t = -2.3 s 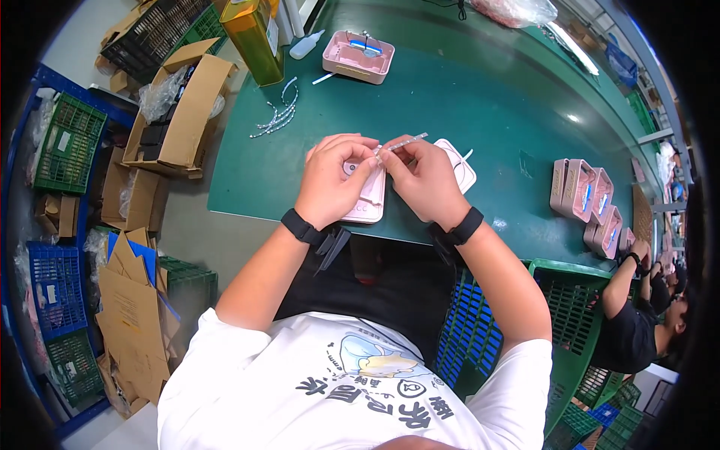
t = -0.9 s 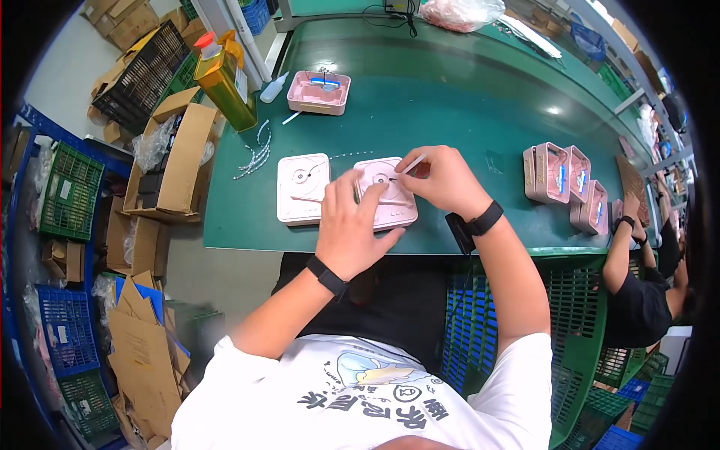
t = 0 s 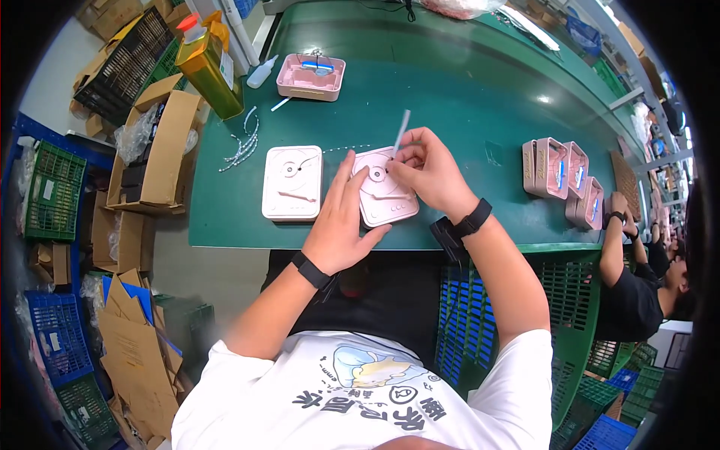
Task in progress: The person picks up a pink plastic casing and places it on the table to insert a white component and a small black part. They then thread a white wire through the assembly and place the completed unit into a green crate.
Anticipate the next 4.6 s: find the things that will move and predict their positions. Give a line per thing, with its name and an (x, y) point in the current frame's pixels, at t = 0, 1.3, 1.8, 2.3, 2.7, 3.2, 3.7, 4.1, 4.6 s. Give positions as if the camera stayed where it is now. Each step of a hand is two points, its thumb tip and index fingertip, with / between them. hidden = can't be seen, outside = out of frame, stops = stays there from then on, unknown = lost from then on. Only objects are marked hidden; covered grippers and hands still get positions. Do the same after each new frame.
thin white wire strip: (401, 133) (386, 164) (379, 142) (378, 173) (410, 159) (403, 161) (414, 178) (417, 174) (414, 170)
right hand: (388, 166)/(396, 148) (396, 170)/(397, 158) (392, 173)/(395, 156) (389, 179)/(392, 173) (395, 174)/(400, 167) (397, 173)/(402, 165) (398, 180)/(401, 171) (402, 179)/(397, 172) (400, 178)/(403, 172)

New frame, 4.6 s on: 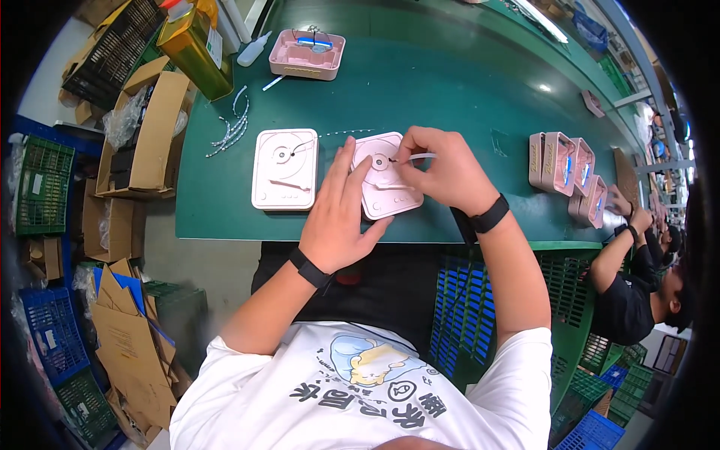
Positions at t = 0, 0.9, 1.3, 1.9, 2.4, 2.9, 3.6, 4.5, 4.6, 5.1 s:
thin white wire strip: (419, 156) (416, 150) (410, 154) (397, 140) (379, 141) (366, 143) hidden hidden hidden hidden
left hand: (383, 216)/(371, 156) (385, 216)/(370, 158) (383, 215)/(371, 156) (385, 214)/(369, 156) (373, 149)/(368, 133) (357, 147)/(349, 142) (380, 212)/(369, 186) (362, 230)/(382, 162) stops
right hand: (403, 164)/(407, 158) (401, 159)/(408, 148) (399, 158)/(405, 148) (395, 158)/(392, 145) (393, 156)/(385, 136) (390, 153)/(392, 145) (386, 165)/(373, 157) (387, 194)/(404, 191) (387, 191)/(403, 187) (387, 194)/(397, 187)

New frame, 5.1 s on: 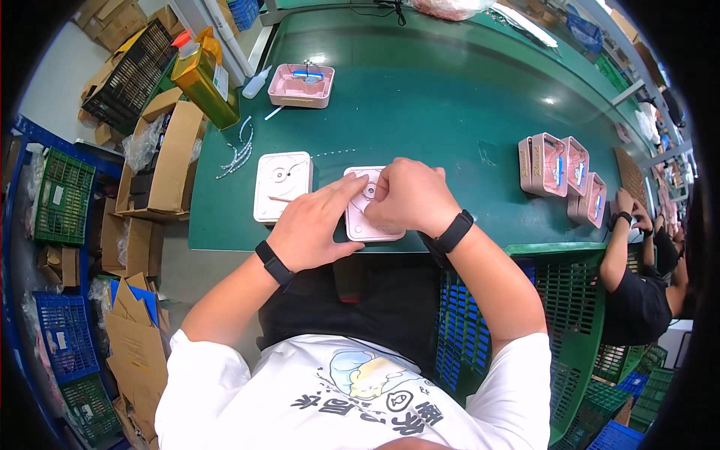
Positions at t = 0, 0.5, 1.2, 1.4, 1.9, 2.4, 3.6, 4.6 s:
pink plastic casing: (375, 204) (376, 203) (377, 201) (373, 197) (370, 196) (364, 201) (444, 128) (494, 138)
pink plastic casing: (283, 187) (283, 187) (283, 187) (283, 187) (283, 187) (283, 187) (282, 188) (355, 202)
thin white wire strip: (331, 153) (331, 153) (331, 153) (331, 153) (331, 153) (331, 153) (331, 153) (388, 175)
left hand: (356, 243)/(366, 178) (357, 242)/(371, 197) (360, 236)/(370, 203) (353, 226)/(365, 192) (367, 202)/(367, 197) (368, 195)/(363, 179) (268, 182)/(250, 151) (361, 241)/(324, 172)
right hand: (378, 209)/(388, 202) (389, 200)/(392, 187) (387, 198)/(392, 187) (394, 192)/(400, 183) (391, 193)/(400, 192) (391, 196)/(400, 192) (435, 153)/(469, 127) (365, 186)/(366, 173)

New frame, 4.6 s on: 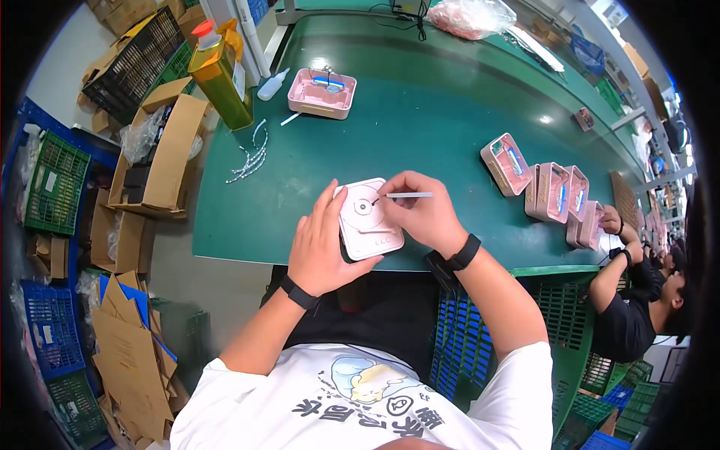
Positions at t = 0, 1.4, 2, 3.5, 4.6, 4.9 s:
pink plastic casing: (369, 218) (367, 220) (368, 218) (366, 220) (374, 229) (376, 232)
thin white wire strip: (405, 195) (381, 204) (399, 202) (361, 188) hidden hidden
left hand: (372, 257)/(341, 186) (373, 255)/(344, 190) (374, 254)/(346, 188) (353, 193)/(344, 188) (365, 266)/(365, 207) (365, 271)/(368, 210)
right hand: (380, 203)/(382, 190) (375, 212)/(378, 197) (381, 207)/(381, 197) (373, 204)/(370, 185) (373, 227)/(381, 219) (385, 236)/(394, 228)

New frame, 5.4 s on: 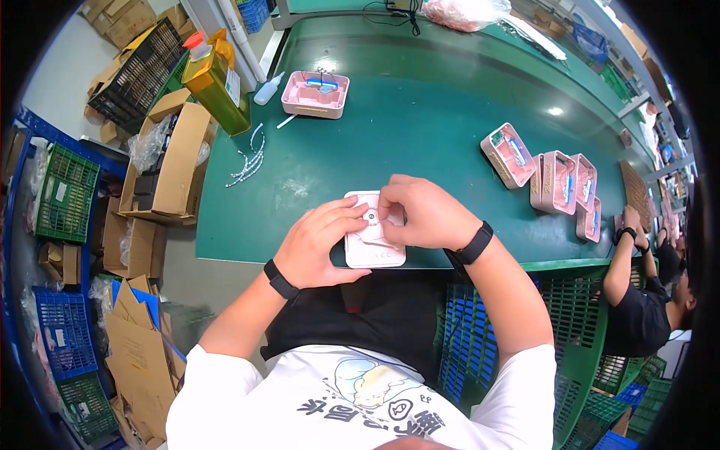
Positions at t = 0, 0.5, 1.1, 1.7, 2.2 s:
pink plastic casing: (375, 229) (376, 232) (359, 234) (357, 232) (360, 228)
left hand: (362, 267)/(365, 224) (366, 269)/(372, 227) (358, 242)/(359, 229) (363, 234)/(358, 226) (360, 247)/(361, 201)

